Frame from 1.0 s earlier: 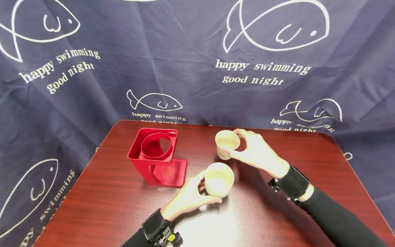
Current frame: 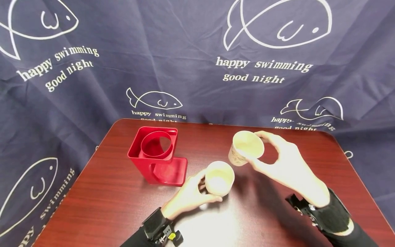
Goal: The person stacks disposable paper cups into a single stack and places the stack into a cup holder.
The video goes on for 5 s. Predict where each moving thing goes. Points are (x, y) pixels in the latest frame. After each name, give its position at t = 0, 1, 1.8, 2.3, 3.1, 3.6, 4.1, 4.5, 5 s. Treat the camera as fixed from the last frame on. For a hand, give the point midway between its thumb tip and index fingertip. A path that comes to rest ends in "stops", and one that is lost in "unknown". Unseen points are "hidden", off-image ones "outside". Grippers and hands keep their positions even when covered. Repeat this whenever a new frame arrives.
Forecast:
paper cup: (246, 148) (227, 161) (220, 173) (221, 176) (220, 176) (219, 175) (222, 170) (232, 163) (244, 155)
stack of paper cups: (219, 180) (218, 185) (218, 188) (218, 186) (219, 184) (219, 184) (221, 179) (229, 171) (242, 164)
left hand: (218, 186) (219, 185) (218, 187) (218, 186) (219, 184) (211, 182) (214, 176) (225, 167) (236, 160)
right hand: (251, 148) (231, 163) (223, 177) (221, 178) (222, 178) (221, 177) (224, 172) (233, 163) (247, 156)

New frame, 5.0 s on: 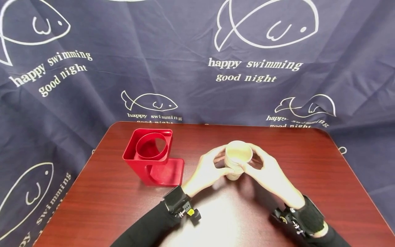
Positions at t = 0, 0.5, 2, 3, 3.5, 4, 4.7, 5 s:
red cup holder: (152, 158) (152, 158) (152, 158) (158, 158) (167, 157) (171, 158) stops
left hand: (231, 159) (227, 158) (126, 137) (134, 145) (142, 146) (145, 147) (143, 149) (144, 150)
right hand: (241, 155) (245, 153) (173, 186) (178, 183) (186, 180) (189, 182) (206, 176) (226, 165)

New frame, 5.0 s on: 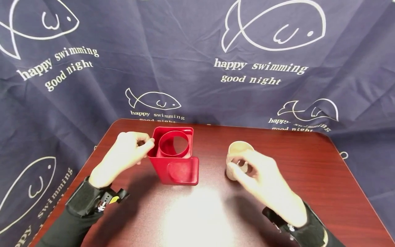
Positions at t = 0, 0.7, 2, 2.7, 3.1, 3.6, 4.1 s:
paper cup: (240, 149) (240, 149) (242, 154) (241, 149) (243, 137) (230, 114) (209, 99)
stack of paper cups: (236, 161) (236, 161) (238, 164) (238, 160) (238, 150) (226, 131) (203, 119)
right hand: (230, 165) (248, 148) (241, 154) (241, 148) (241, 136) (228, 114) (203, 100)

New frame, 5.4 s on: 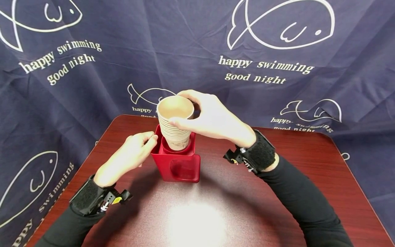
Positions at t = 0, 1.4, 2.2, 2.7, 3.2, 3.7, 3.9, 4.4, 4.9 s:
paper cup: (175, 110) (175, 122) (174, 127) (175, 129) (176, 135) (176, 143) stops
stack of paper cups: (176, 128) (175, 135) (176, 140) (176, 142) (177, 147) (179, 165) stops
right hand: (170, 110) (171, 124) (171, 129) (171, 130) (172, 137) (176, 137) (179, 140) (189, 152) (196, 160)

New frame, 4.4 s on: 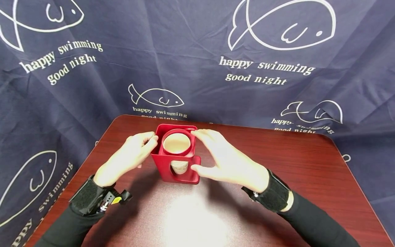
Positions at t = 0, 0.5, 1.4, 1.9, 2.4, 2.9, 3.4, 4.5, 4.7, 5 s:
left hand: (153, 145) (154, 145) (153, 153) (152, 160) (151, 160) (152, 160) (152, 160) (152, 159) (153, 158) (156, 154)
right hand: (190, 153) (196, 160) (192, 179) (192, 182) (191, 182) (191, 183) (190, 183) (188, 183) (189, 182) (190, 180)

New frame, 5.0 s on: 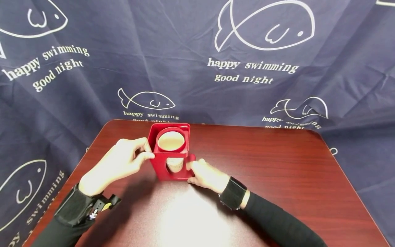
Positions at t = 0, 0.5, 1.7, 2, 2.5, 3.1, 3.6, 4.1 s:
paper cup: (171, 141) (172, 137) (172, 132) (172, 130) (173, 124) (174, 119) (175, 117) (176, 115)
stack of paper cups: (175, 163) (176, 159) (175, 154) (176, 151) (176, 145) (177, 140) (178, 138) (178, 135)
red cup holder: (171, 154) (173, 149) (172, 145) (172, 142) (174, 137) (175, 132) (175, 130) (176, 128)
left hand: (147, 158) (150, 153) (150, 147) (151, 144) (152, 137) (154, 130) (154, 128) (155, 125)
right hand: (184, 181) (185, 176) (184, 172) (184, 169) (187, 161) (186, 157) (186, 155) (187, 152)

